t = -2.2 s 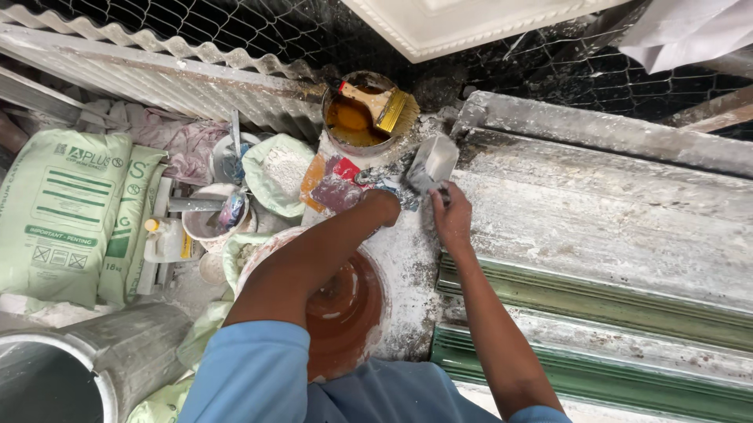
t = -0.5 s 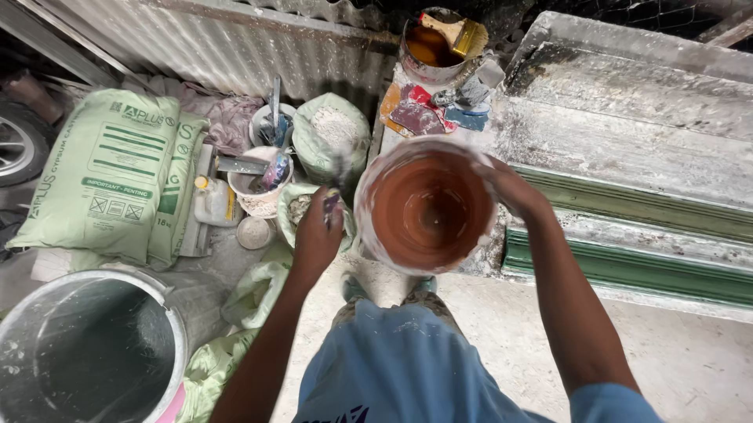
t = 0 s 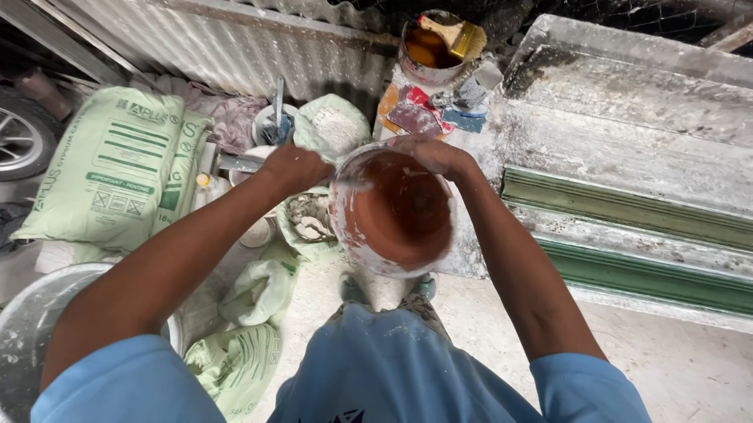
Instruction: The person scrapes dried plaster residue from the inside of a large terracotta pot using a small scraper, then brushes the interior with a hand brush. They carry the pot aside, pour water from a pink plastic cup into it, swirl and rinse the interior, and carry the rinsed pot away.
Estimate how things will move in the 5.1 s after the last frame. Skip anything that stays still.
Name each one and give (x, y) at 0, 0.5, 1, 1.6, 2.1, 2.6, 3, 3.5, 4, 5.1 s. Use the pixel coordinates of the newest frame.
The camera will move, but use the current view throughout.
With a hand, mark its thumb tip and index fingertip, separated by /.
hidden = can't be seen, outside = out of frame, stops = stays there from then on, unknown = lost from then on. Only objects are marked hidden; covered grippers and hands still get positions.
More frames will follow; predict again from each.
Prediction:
terracotta-colored pot: (393, 211) (398, 212) (398, 210) (416, 203) (415, 209) (420, 213) (407, 202) (380, 208) (376, 194) (378, 179)
small scraper with purple handle: (348, 183) (380, 168) (387, 159) (400, 150) (444, 193) (452, 226) (423, 207) (387, 218) hidden (385, 247)
left hand: (331, 170)/(332, 167) (340, 154)/(357, 153) (364, 147)/(374, 139) (396, 182)/(397, 149) (424, 215)/(442, 190) (427, 239)/(447, 216) (410, 224)/(406, 211) (397, 207)/(394, 211) (376, 190)/(373, 190) (362, 274)/(365, 251)
right hand: (391, 143)/(382, 146) (391, 143)/(381, 153) (395, 138)/(386, 150) (451, 129)/(438, 135) (465, 136)/(443, 150) (461, 153)/(447, 165) (456, 155)/(447, 149) (412, 167)/(402, 155) (394, 144)/(387, 140) (414, 135)/(410, 124)

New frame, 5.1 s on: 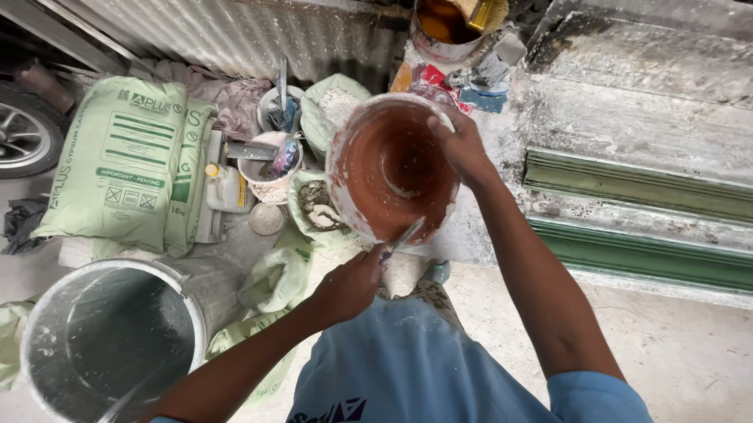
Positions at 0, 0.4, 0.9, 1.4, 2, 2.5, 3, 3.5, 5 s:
terracotta-colored pot: (393, 169) (417, 173) (415, 177) (417, 178) (418, 177) (418, 173) (418, 173) (436, 153) (431, 140)
small scraper with purple handle: (402, 239) (411, 245) hidden hidden (360, 151) (372, 145) (369, 152) (399, 172) (457, 109)
left hand: (380, 268)/(382, 243) (395, 255)/(398, 238) (376, 248)/(380, 229) (377, 240)/(378, 236) (329, 180)/(348, 162) (334, 170)/(363, 150) (337, 156)/(362, 138) (372, 189)/(376, 182) (457, 143)/(438, 122)
right hand: (430, 118)/(426, 106) (415, 153)/(405, 129) (401, 165)/(392, 142) (402, 164)/(396, 145) (399, 160)/(398, 143) (396, 144)/(392, 129) (401, 129)/(399, 118) (456, 95)/(445, 92) (461, 96)/(459, 92)

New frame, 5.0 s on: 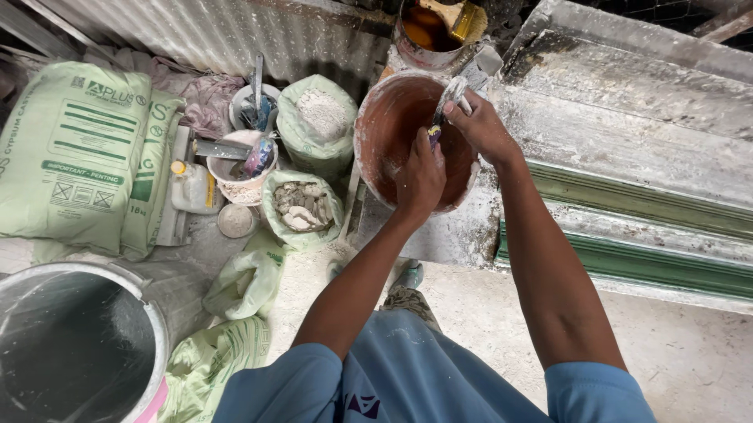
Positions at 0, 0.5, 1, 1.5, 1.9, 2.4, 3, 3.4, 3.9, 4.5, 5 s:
terracotta-colored pot: (415, 143) (414, 137) (408, 147) (396, 138) (392, 138) (409, 127) (413, 126) (429, 131) (466, 136) (375, 208) (393, 207)
small scraper with purple handle: (441, 115) (439, 100) (446, 121) (425, 85) (353, 82) (386, 119) (450, 131) (339, 160) (404, 97) (397, 119) (397, 119)
left hand: (441, 147)/(423, 126) (435, 133)/(419, 113) (432, 155)/(423, 130) (425, 124)/(412, 119) (378, 102)/(369, 104) (385, 143)/(361, 126) (442, 160)/(425, 135) (340, 165)/(317, 148) (396, 140)/(387, 121) (323, 250)/(323, 225) (351, 235)/(324, 215)
right hand: (445, 103)/(442, 99) (443, 103)/(445, 86) (445, 129)/(439, 94) (428, 107)/(410, 91) (417, 96)/(395, 71) (432, 61)/(423, 59) (443, 61)/(438, 65) (485, 118)/(478, 100) (527, 127)/(509, 115) (417, 169)/(420, 172) (429, 163)/(445, 170)

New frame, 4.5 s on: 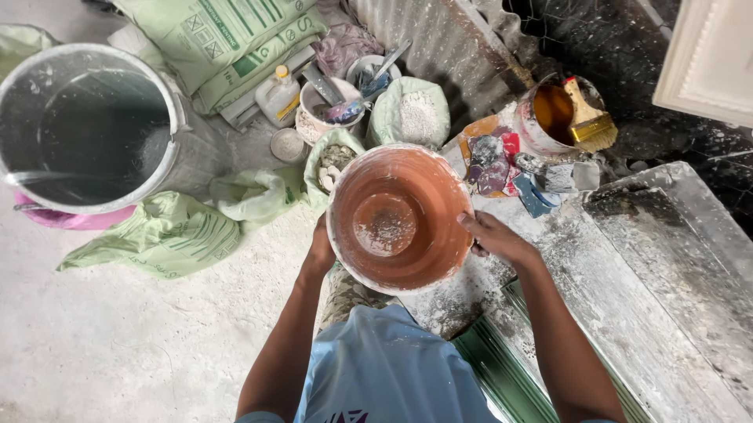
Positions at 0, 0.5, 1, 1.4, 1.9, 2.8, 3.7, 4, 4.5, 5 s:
terracotta-colored pot: (400, 219) (413, 227) (376, 217) (247, 155) (331, 154) (444, 206) (361, 135) (391, 133) (431, 183) (464, 218)
left hand: (333, 214)/(350, 197) (361, 216)/(355, 185) (311, 219)/(305, 187) (200, 203)/(180, 172) (276, 172)/(270, 150) (395, 136)/(413, 148) (312, 100)/(314, 95) (376, 122)/(367, 59) (396, 100)/(409, 120) (429, 176)/(447, 154)
right hand: (460, 217)/(461, 224) (474, 220)/(482, 238) (453, 195)/(453, 210) (373, 151)/(378, 152) (431, 161)/(415, 171) (506, 240)/(504, 224) (416, 160)/(393, 146) (427, 165)/(407, 151) (521, 208)/(506, 196) (495, 275)/(529, 254)

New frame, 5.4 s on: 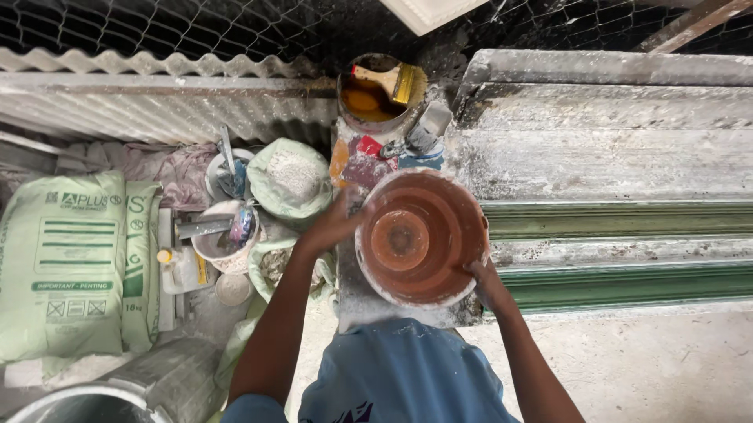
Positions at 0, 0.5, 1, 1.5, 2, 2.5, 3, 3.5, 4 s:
terracotta-colored pot: (420, 239) (409, 259) (402, 269) (400, 257) (408, 250) (396, 262) (390, 259) (378, 253) (381, 260)
wide brush with wooden handle and yellow bristles: (392, 81) (392, 87) (369, 77) (358, 87) (378, 228) (373, 253) (369, 272) (346, 277) (376, 262)
left hand: (366, 201)/(357, 182) (389, 72)/(377, 89) (378, 86)/(369, 73) (364, 88)/(356, 79) (377, 220)/(380, 199) (415, 271)/(410, 256) (389, 270)/(382, 266) (362, 277)/(354, 264) (379, 261)/(372, 255)
right hand: (468, 263)/(467, 242) (464, 273)/(462, 252) (460, 280)/(454, 264) (454, 269)/(447, 267) (454, 282)/(457, 255) (438, 324)/(453, 276) (430, 310)/(450, 267) (427, 292)/(434, 246) (436, 293)/(438, 237)

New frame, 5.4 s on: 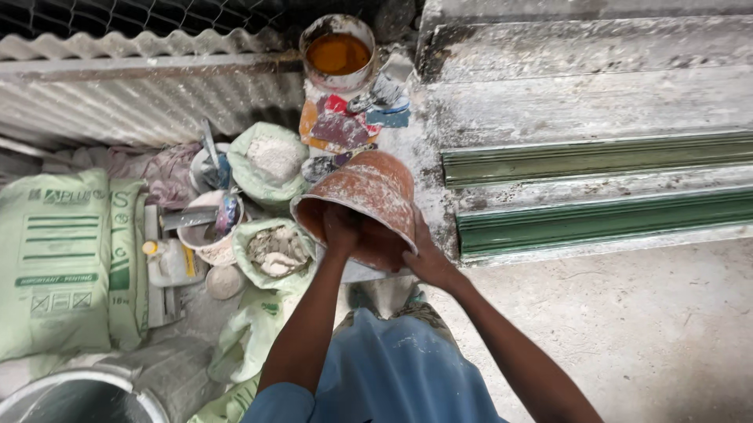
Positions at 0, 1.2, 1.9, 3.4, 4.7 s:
terracotta-colored pot: (359, 209) (373, 211) stops
left hand: (371, 213)/(365, 203) (368, 239)/(366, 231) (393, 256)/(383, 239) (380, 262)/(377, 245) (396, 266)/(388, 244)
right hand: (407, 251)/(420, 203) (427, 249)/(430, 198) (418, 265)/(439, 229) (416, 273)/(416, 251) (421, 269)/(441, 231)

